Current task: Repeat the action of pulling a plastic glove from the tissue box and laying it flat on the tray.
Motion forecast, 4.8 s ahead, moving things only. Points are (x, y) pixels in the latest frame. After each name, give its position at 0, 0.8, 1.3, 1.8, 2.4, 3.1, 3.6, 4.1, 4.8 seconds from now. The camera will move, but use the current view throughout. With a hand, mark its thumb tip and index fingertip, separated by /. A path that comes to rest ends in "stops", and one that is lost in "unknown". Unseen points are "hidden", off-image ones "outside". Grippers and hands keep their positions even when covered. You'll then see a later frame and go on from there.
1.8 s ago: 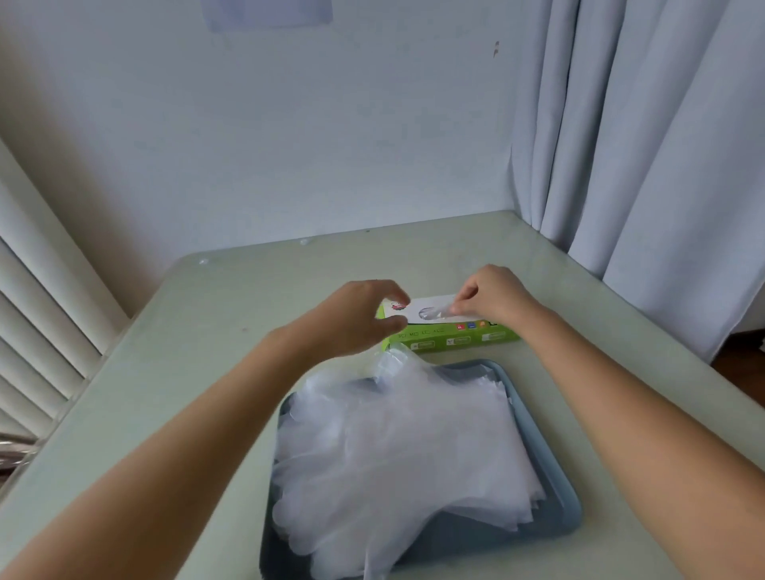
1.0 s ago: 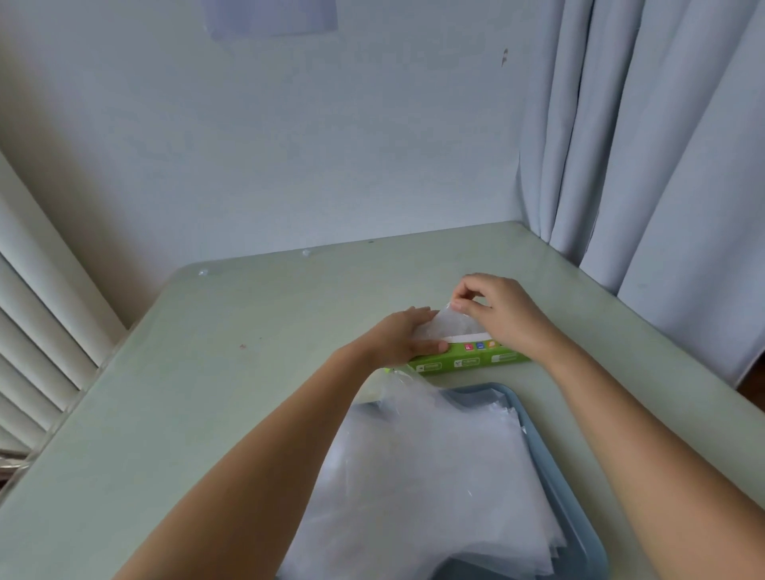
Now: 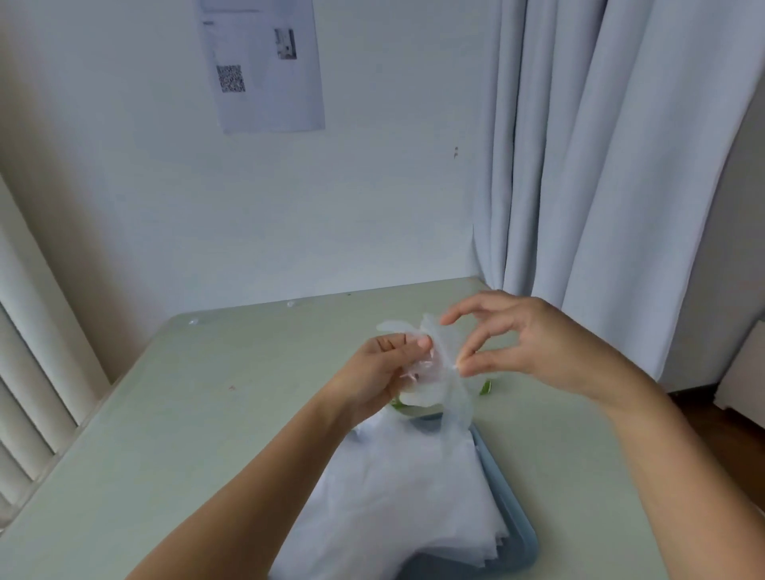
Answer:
green and white glove box: (436, 395) (436, 395) (436, 395) (436, 395) (436, 395) (436, 395) (436, 395) (446, 379) (424, 379)
clear plastic glove: (440, 365) (419, 381) (379, 472) (360, 483) (361, 485) (379, 484) (390, 497) stops
left hand: (430, 338)/(439, 359) (391, 373)/(414, 336) (320, 460)/(318, 461) (430, 515)/(421, 444) (420, 517)/(405, 456) (397, 522)/(344, 456) (399, 369)/(380, 339) (416, 396)/(403, 371) (417, 394)/(397, 353)
right hand: (455, 373)/(456, 369) (492, 438)/(431, 408) (434, 440)/(441, 460) (433, 447)/(442, 470) (398, 466)/(399, 427) (402, 497)/(412, 436) (417, 362)/(447, 371) (411, 373)/(419, 361) (418, 338)/(425, 343)

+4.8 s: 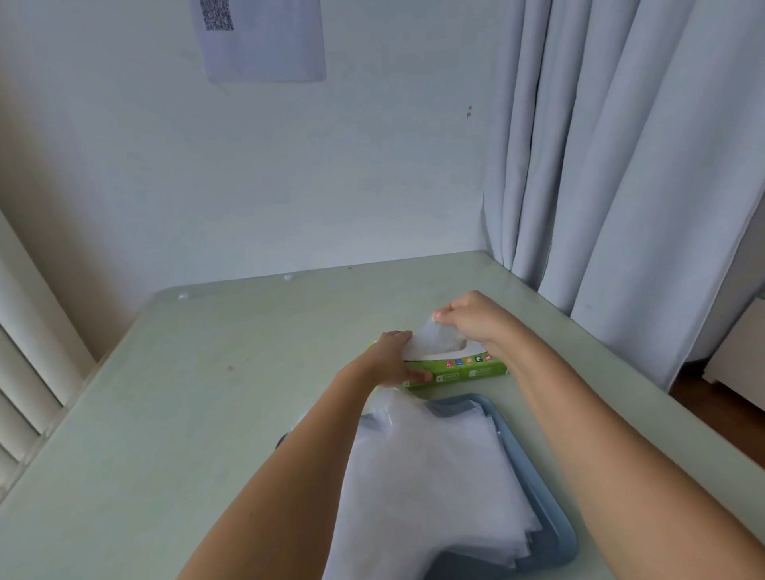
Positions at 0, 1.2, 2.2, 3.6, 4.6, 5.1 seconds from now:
green and white glove box: (447, 361) (562, 534) (562, 534) (562, 534) (437, 364) (448, 360)
clear plastic glove: (433, 337) (449, 419) (392, 478) (396, 492) stops
clear plastic glove: hidden hidden hidden hidden (422, 350) (438, 330)
left hand: (432, 376)/(408, 332) (471, 407)/(472, 398) (306, 467)/(312, 446) (384, 400)/(357, 382) (419, 382)/(401, 329) (422, 385)/(402, 331)
right hand: (435, 316)/(441, 321) (517, 389)/(507, 384) (444, 420)/(440, 431) (438, 394)/(448, 396) (415, 349)/(439, 337) (437, 291)/(451, 291)

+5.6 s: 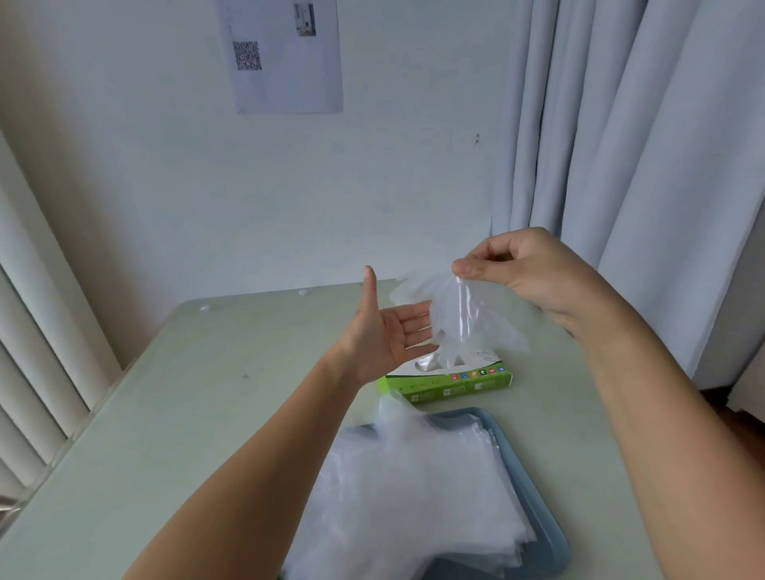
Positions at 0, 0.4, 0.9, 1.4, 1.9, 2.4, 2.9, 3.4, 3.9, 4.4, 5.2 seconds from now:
clear plastic glove: (460, 313) (466, 341) (426, 360) (413, 401) (395, 493) (387, 487) (386, 491) (398, 498) (407, 495) stops
left hand: (380, 267)/(440, 312) (447, 294)/(449, 315) (393, 335)/(379, 351) (361, 378)/(362, 395) (316, 418)/(300, 372) (445, 487)/(421, 433) (425, 484)/(409, 432) (391, 523)/(351, 458) (406, 370)/(400, 342) (428, 377)/(408, 345) (430, 389)/(410, 348)
right hand: (447, 265)/(458, 273) (528, 269)/(490, 290) (486, 382)/(477, 369) (479, 381)/(482, 382) (442, 464)/(467, 463) (447, 444)/(483, 440) (420, 482)/(420, 436) (443, 529)/(451, 443) (421, 362)/(460, 363) (442, 353)/(452, 363) (420, 363)/(446, 360)

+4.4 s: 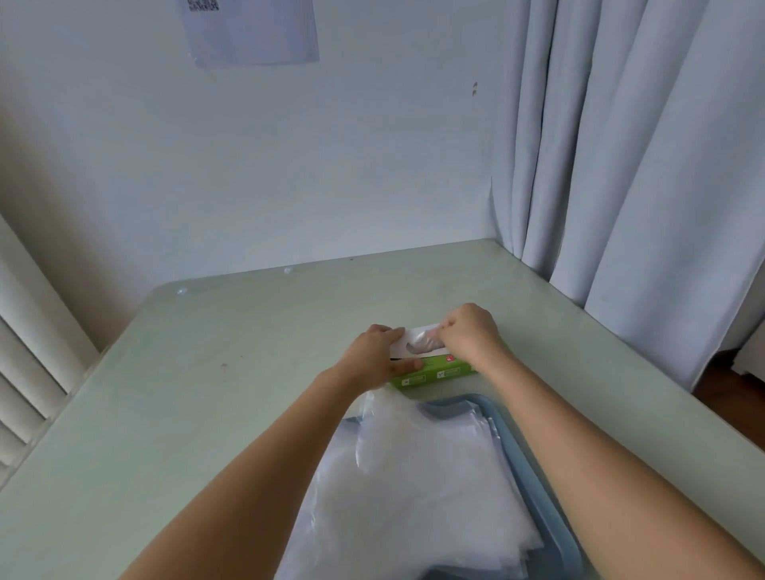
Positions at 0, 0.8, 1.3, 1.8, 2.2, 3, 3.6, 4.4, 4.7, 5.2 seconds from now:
clear plastic glove: (423, 340) (417, 341) (423, 337) (449, 314) (469, 309) (444, 338) (373, 322) (371, 354) (375, 479) (372, 497)
left hand: (422, 361)/(400, 326) (424, 375)/(402, 329) (425, 376)/(402, 326) (425, 375)/(401, 324) (414, 349)/(400, 320) (455, 327)/(458, 313) (380, 314)/(392, 290) (344, 323)/(351, 323) (307, 415)/(313, 378) (436, 502)/(426, 437)
right hand: (437, 333)/(448, 343) (414, 345)/(441, 341) (419, 317)/(430, 325) (486, 263)/(487, 270) (501, 264)/(499, 275) (474, 301)/(481, 294) (470, 283)/(456, 295) (428, 327)/(419, 320) (439, 425)/(444, 427) (440, 440)/(445, 451)

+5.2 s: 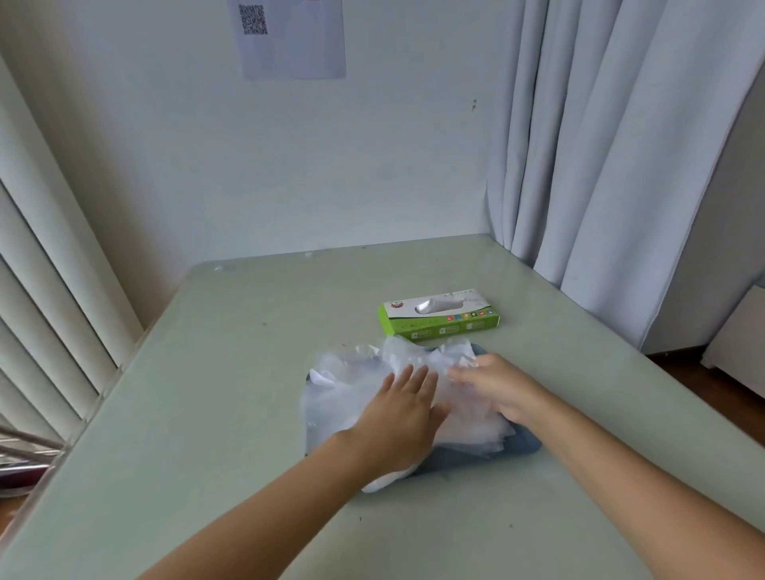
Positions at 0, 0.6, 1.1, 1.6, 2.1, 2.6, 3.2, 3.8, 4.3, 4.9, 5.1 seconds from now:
clear plastic glove: (394, 401) (400, 405) (399, 407) (395, 402) (404, 407) (410, 398) stops
left hand: (441, 401)/(433, 364) (434, 425)/(411, 377) (441, 395)/(415, 354) (439, 417)/(425, 369) (409, 455)/(381, 375) (422, 308)/(412, 284) (429, 327)/(422, 303) stops
right hand: (443, 369)/(447, 376) (437, 380)/(474, 384) (440, 386)/(456, 387) (413, 390)/(407, 360) (425, 415)/(433, 366) (441, 304)/(452, 311) (453, 307)/(453, 304) (444, 297)/(455, 306) (427, 306)/(430, 299) (431, 298)/(431, 306) (426, 295)/(428, 300)

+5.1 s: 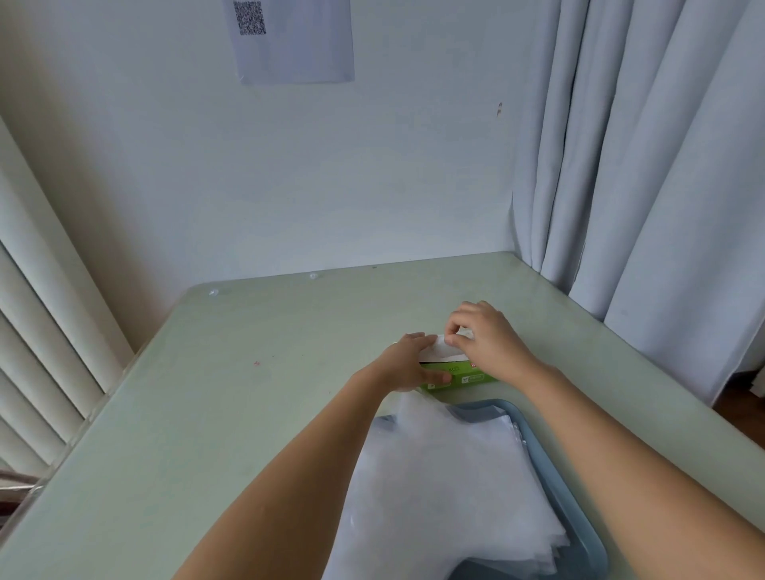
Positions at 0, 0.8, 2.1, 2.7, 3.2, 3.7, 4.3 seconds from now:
clear plastic glove: (446, 346) (465, 311) (408, 466) (416, 472) (415, 469) (422, 487) (422, 487)
left hand: (450, 376)/(434, 340) (409, 286)/(470, 317) (349, 379)/(353, 347) (474, 513)/(461, 443) (478, 567)/(429, 440) (426, 386)/(406, 368) (447, 361)/(440, 334)
right hand: (446, 336)/(448, 342) (512, 284)/(515, 290) (472, 452)/(477, 457) (490, 454)/(509, 453) (464, 541)/(449, 438) (475, 392)/(475, 381) (466, 351)/(471, 351)

